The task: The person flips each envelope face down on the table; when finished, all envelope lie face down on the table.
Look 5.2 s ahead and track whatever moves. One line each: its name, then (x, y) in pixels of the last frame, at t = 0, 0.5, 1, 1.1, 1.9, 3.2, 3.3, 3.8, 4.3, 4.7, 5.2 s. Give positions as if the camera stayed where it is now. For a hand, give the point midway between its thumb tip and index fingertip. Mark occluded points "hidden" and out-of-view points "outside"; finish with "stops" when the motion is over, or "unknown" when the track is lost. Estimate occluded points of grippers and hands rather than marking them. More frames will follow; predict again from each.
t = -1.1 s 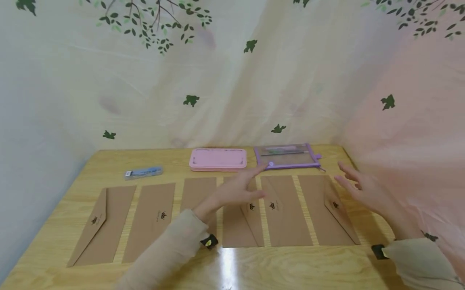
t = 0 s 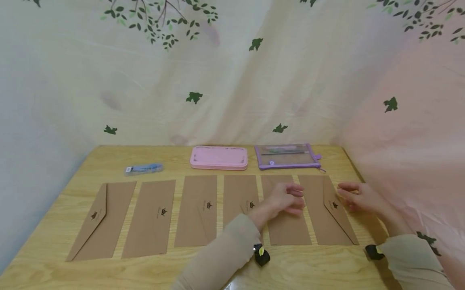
left hand: (305, 196) (308, 197) (312, 198) (312, 198) (313, 196) stops

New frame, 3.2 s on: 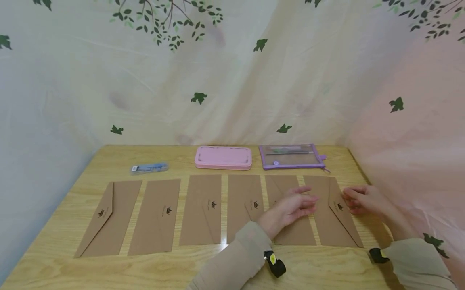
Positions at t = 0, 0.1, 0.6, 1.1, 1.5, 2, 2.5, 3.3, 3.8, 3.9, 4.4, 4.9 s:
left hand: (315, 194) (315, 194) (316, 194) (319, 194) (319, 193) (318, 193) (318, 193) (322, 193) (326, 195) stops
right hand: (345, 190) (344, 191) (341, 193) (341, 192) (339, 192) (339, 191) (337, 192) (333, 190) stops

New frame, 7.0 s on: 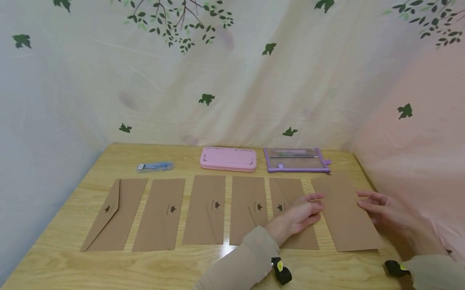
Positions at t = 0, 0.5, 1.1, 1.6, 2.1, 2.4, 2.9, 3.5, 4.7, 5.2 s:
left hand: (326, 202) (325, 202) (323, 201) (326, 204) (324, 203) (319, 192) (291, 181) (275, 198) (274, 201) (276, 202)
right hand: (358, 199) (351, 204) (347, 203) (349, 203) (348, 203) (350, 197) (323, 188) (306, 195) (308, 199) (308, 200)

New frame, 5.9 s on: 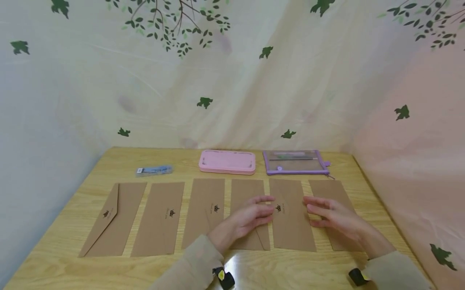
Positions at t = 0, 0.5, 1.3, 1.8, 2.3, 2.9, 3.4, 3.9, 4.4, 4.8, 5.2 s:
left hand: (275, 204) (277, 203) (278, 203) (278, 202) (279, 202) (283, 203) (291, 203) (292, 205) stops

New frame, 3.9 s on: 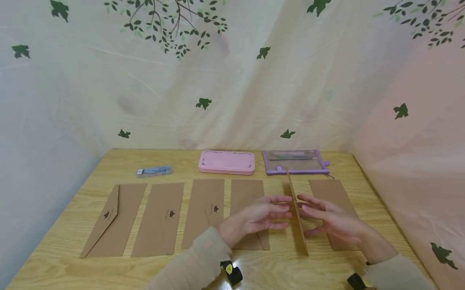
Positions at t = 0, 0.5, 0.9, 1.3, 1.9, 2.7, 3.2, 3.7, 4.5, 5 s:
left hand: (291, 205) (291, 205) (291, 205) (291, 207) (291, 206) (290, 207) (288, 206) (283, 206) (278, 205) (277, 204)
right hand: (302, 202) (298, 202) (297, 201) (298, 201) (300, 201) (306, 201) (309, 201) (312, 202) (315, 205) (313, 207)

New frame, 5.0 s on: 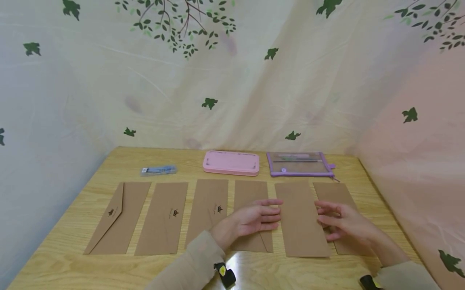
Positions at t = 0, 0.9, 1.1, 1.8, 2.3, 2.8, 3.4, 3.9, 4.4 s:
left hand: (281, 206) (275, 204) (272, 199) (234, 193) (228, 197) (231, 197) (231, 197) (231, 196) (236, 192)
right hand: (318, 210) (318, 209) (317, 203) (274, 201) (270, 204) (270, 204) (269, 204) (268, 205) (265, 202)

